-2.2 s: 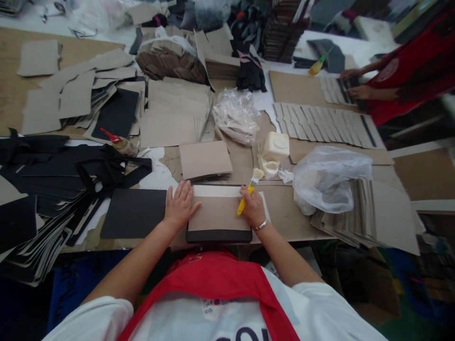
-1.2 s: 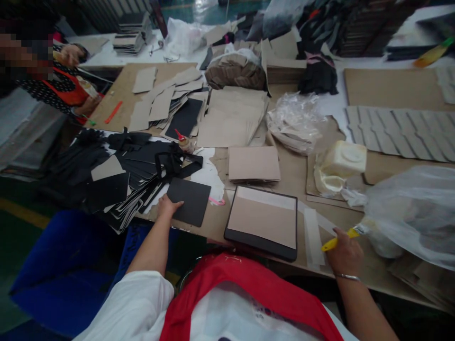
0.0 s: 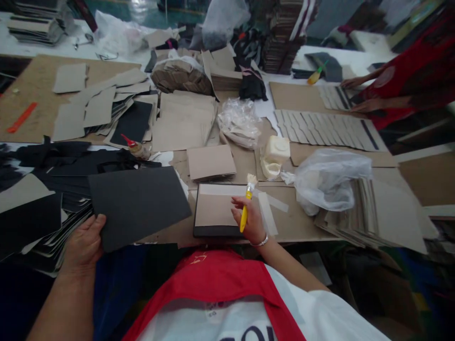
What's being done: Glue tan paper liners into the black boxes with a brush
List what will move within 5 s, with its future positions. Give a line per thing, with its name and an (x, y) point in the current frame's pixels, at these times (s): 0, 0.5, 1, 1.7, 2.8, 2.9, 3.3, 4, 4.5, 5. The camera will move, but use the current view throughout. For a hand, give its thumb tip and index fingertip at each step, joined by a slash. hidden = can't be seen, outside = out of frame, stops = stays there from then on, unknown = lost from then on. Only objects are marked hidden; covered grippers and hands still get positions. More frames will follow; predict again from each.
yellow-handled glue brush: (247, 204) (259, 208) (242, 208) (213, 209) (244, 189) (258, 192) (266, 229) (272, 181) (271, 182) (272, 195)
black rectangular sheet: (139, 206) (226, 211) stops
tan paper liner: (211, 162) (211, 162) (211, 162) (211, 162) (211, 162) (211, 162) (211, 162) (212, 161) (211, 156) (226, 197)
left hand: (109, 214)/(113, 208) (200, 213)/(195, 222) (200, 212)/(193, 213) (225, 240)/(229, 232) (225, 238)/(231, 229) (225, 238)/(231, 229) (225, 239)/(232, 231) (200, 168)/(191, 166) (191, 157)/(190, 155) (201, 197)/(200, 199)
right hand: (233, 210)/(234, 201) (250, 209)/(253, 205) unknown

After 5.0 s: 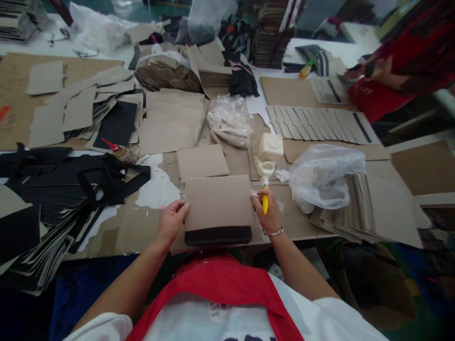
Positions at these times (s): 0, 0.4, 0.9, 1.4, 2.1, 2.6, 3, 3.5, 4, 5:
yellow-handled glue brush: (265, 197) (256, 209) (252, 202) (253, 203) (248, 204) (244, 187) (213, 191) (255, 191) (287, 164) (280, 162)
tan paper liner: (218, 202) (216, 213) (215, 208) (217, 210) stops
left hand: (190, 204)/(190, 205) (189, 211)/(188, 218) (189, 207)/(187, 215) (192, 207)/(187, 216) (189, 208)/(185, 213) (201, 216)/(209, 210) (210, 226)/(210, 210) (209, 224)/(210, 210) (211, 225)/(212, 212) (225, 223)/(226, 206)
right hand: (252, 197)/(257, 195) (246, 212)/(249, 210) (242, 206)/(246, 203) (244, 206)/(245, 204) (240, 207)/(242, 202) (243, 183)/(237, 184) (212, 186)/(213, 191) (254, 187)/(253, 192) (282, 163)/(280, 166) (273, 205)/(270, 204)

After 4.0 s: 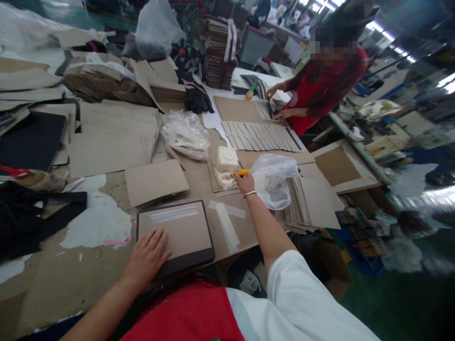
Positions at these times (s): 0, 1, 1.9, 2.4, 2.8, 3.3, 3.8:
white paper strip: hidden (227, 227) (172, 215) stops
stack of lined black panels: (183, 266) (183, 266) (183, 266) (183, 266) (183, 266) (183, 266) (174, 240)
left hand: (167, 251)/(169, 235) (182, 246)/(182, 226) (145, 220)/(143, 223) (143, 214)/(140, 220) (145, 214)/(141, 220) (148, 214)/(144, 204) (137, 237)/(124, 218)
right hand: (235, 174)/(235, 176) (231, 215)/(229, 214) (192, 207)/(198, 213) (194, 205)/(199, 210) (195, 205)/(198, 210) (194, 205)/(198, 198) (201, 222)/(207, 205)

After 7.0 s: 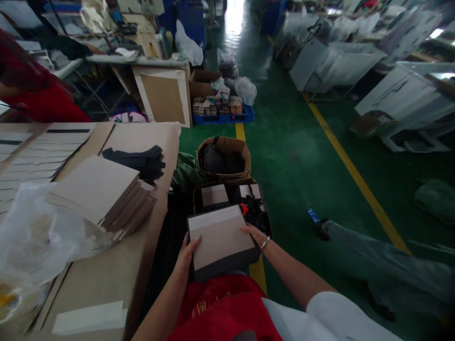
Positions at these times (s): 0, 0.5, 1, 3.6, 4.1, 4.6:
stack of lined black panels: (222, 242) (229, 211) (218, 189) stops
left hand: (197, 237)/(193, 231) (211, 206)/(207, 205) (206, 188)/(206, 189) (217, 189)/(216, 185) (216, 188)/(215, 186) (214, 186)/(213, 184)
right hand: (240, 228)/(236, 224) (245, 206)/(243, 208) (228, 185)/(227, 185) unknown

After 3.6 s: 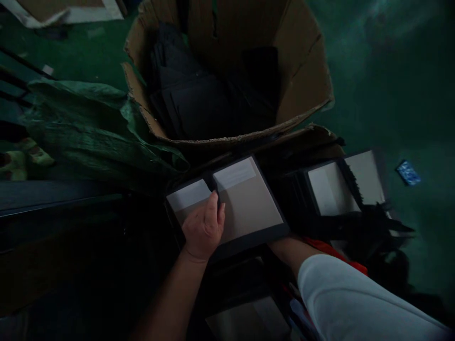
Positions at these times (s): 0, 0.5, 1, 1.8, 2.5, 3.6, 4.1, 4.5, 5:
stack of lined black panels: (227, 207) (220, 203) (219, 216) stops
black fabric tie strip: (212, 185) (212, 179) (214, 175) (216, 194) (221, 193) (220, 190) (222, 190) (217, 205) (215, 203)
left hand: (222, 207)/(215, 190) (217, 204)/(211, 190) (208, 206)/(201, 189) (202, 210)/(209, 215) (205, 193)/(222, 207) (207, 219)/(212, 224) (209, 209)/(210, 229) (202, 191)/(200, 204) (190, 197)/(196, 216)

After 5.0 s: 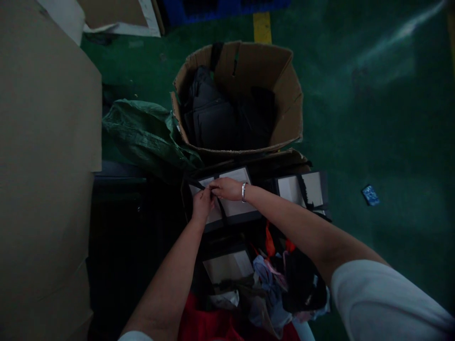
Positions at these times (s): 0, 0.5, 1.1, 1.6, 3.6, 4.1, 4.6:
black fabric tie strip: (216, 196) (210, 187) (216, 191) (216, 189) (227, 193) stops
left hand: (210, 185)/(211, 196) (202, 187)/(205, 195) (208, 180)/(212, 187) (222, 199)/(218, 194) unknown
right hand: (213, 190)/(211, 194) (214, 188)/(214, 191) (217, 195)/(220, 197) (220, 198)/(221, 196) (287, 160)/(289, 161) unknown

